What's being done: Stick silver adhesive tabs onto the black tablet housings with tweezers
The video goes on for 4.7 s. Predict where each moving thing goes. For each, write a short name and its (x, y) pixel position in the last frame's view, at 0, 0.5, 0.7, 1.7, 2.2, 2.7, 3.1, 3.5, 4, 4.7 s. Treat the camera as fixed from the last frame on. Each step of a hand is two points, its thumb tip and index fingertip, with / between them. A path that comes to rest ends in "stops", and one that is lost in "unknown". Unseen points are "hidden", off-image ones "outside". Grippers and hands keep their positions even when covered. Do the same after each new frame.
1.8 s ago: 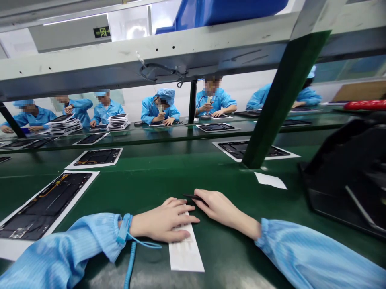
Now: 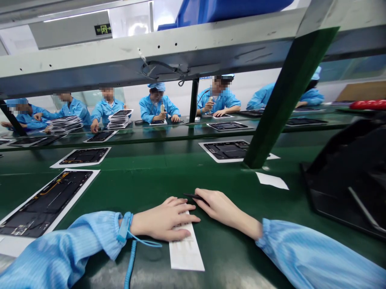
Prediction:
black tweezers: (196, 197) (195, 196) (196, 195) hidden hidden (274, 238) outside (257, 240) (193, 230) (193, 234)
black tablet housing on white liner: (233, 149) (233, 149) (233, 149) (216, 151) (206, 150) (212, 199) (250, 255) stops
left hand: (190, 237)/(199, 221) (191, 237)/(199, 221) (191, 237)/(200, 222) (192, 237)/(200, 221) (192, 236)/(200, 221) (190, 235)/(203, 224) (183, 239)/(191, 224) (183, 244)/(183, 231) (178, 247)/(174, 242) (175, 251)/(174, 242)
right hand: (195, 197)/(199, 203) (195, 196)/(199, 203) (195, 196)/(199, 203) (191, 158)/(195, 155) (187, 153)/(191, 151) (276, 240)/(264, 235) outside (224, 228)/(224, 262) (178, 238)/(186, 247) (181, 238)/(185, 245)

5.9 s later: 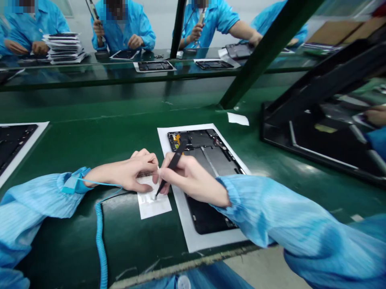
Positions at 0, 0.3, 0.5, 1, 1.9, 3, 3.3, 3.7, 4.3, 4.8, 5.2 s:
black tweezers: (171, 168) (261, 221) (273, 247) (271, 253) (270, 255) (254, 237) (253, 236) (251, 234) (250, 233) (254, 237) (254, 239)
small silver adhesive tab: (154, 197) (199, 215) (201, 220) (202, 223) (202, 224) (199, 220) (199, 220) (198, 220) (199, 220) (201, 223) (201, 223)
left hand: (150, 187)/(154, 181) (171, 196)/(170, 200) (190, 227)/(195, 226) (189, 229)/(193, 230) (188, 229)/(192, 231) (189, 227)/(201, 226) (189, 224)/(201, 226) (185, 225)/(199, 227) (187, 226)/(199, 225) (186, 221)/(196, 220) (185, 221)/(197, 220)
right hand: (158, 169)/(167, 176) (241, 208)/(241, 215) (235, 221)/(238, 233) (232, 222)/(235, 239) (231, 222)/(233, 240) (219, 215)/(223, 231) (219, 214)/(222, 231) (217, 215)/(220, 227) (217, 215)/(218, 224) (221, 218)/(222, 233) (220, 218)/(221, 233)

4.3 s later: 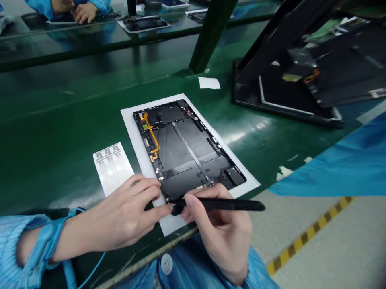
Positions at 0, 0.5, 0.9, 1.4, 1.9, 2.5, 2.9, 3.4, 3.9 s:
black tweezers: (217, 204) (221, 207) (220, 209) (227, 219) (225, 215) (220, 208) (219, 206) (229, 232) (225, 224)
right hand: (187, 193)/(188, 203) (191, 195)/(192, 209) (190, 196)/(191, 211) (195, 203)/(195, 215) (195, 201)/(194, 214) (194, 196)/(195, 207) (191, 193)/(195, 209) (188, 206)/(191, 215) (186, 207)/(190, 218)

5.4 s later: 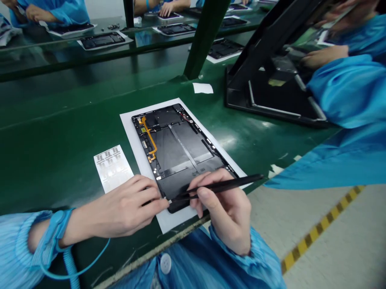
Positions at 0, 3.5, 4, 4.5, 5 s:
black tweezers: (217, 187) (197, 176) hidden hidden hidden
black tablet housing on white liner: (223, 49) (223, 49) (223, 49) (170, 47) (168, 50)
left hand: (158, 209)/(168, 204) (126, 165)/(140, 158) (125, 162)/(139, 156) (128, 159)/(139, 153) (129, 157)/(141, 152)
right hand: (202, 186)/(199, 188) (180, 169)/(191, 185) (148, 88)/(151, 82) (159, 77)/(164, 71) (162, 73)/(166, 67)

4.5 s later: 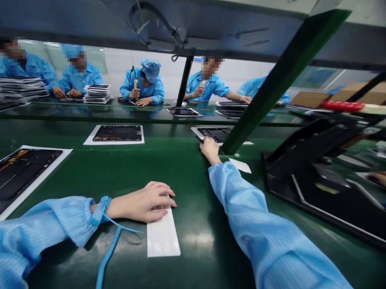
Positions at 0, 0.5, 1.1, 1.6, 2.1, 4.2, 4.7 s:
black tweezers: hidden hidden hidden (204, 155) (294, 282) (188, 225) (172, 221)
black tablet housing on white liner: (217, 134) (213, 133) (211, 133) (175, 148) (210, 211) (202, 220) (202, 220)
right hand: (199, 143)/(203, 140) (200, 141)/(205, 138) (195, 140)/(199, 136) (203, 160)/(200, 159) (279, 266)/(262, 253) (169, 228)/(173, 239) (159, 225)/(163, 230)

